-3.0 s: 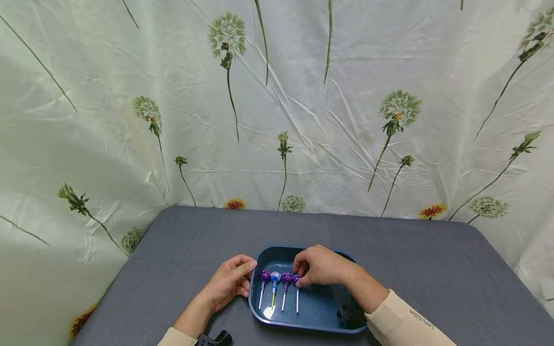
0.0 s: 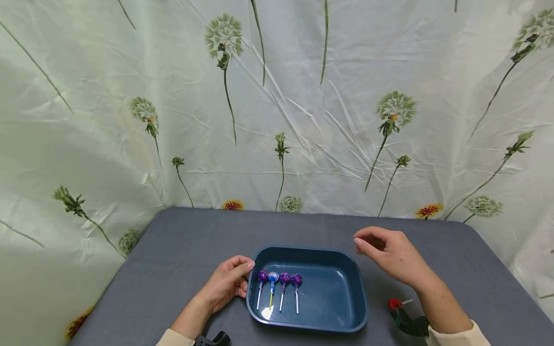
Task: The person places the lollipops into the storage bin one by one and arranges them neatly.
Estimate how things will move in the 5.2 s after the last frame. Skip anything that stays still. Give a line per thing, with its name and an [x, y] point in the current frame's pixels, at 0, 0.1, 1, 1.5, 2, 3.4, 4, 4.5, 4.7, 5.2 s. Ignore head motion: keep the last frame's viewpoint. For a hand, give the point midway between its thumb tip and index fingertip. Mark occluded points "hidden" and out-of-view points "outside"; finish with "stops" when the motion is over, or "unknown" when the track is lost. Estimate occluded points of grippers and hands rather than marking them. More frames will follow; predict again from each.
red lollipop: [397, 304] [397, 304] [408, 318] [406, 317] [401, 303] [310, 256] [307, 281] [306, 287] stops
right hand: [351, 245] [360, 245] [393, 303] [397, 311] [393, 296] [303, 251] [303, 278] [302, 284] stops

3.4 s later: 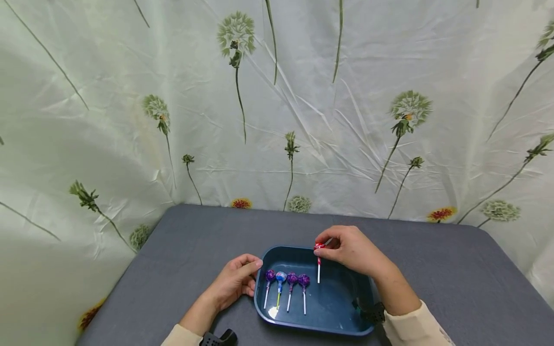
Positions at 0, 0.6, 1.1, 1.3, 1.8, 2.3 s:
red lollipop: [319, 257] [316, 282] [315, 288] stops
right hand: [313, 252] [311, 279] [311, 285] stops

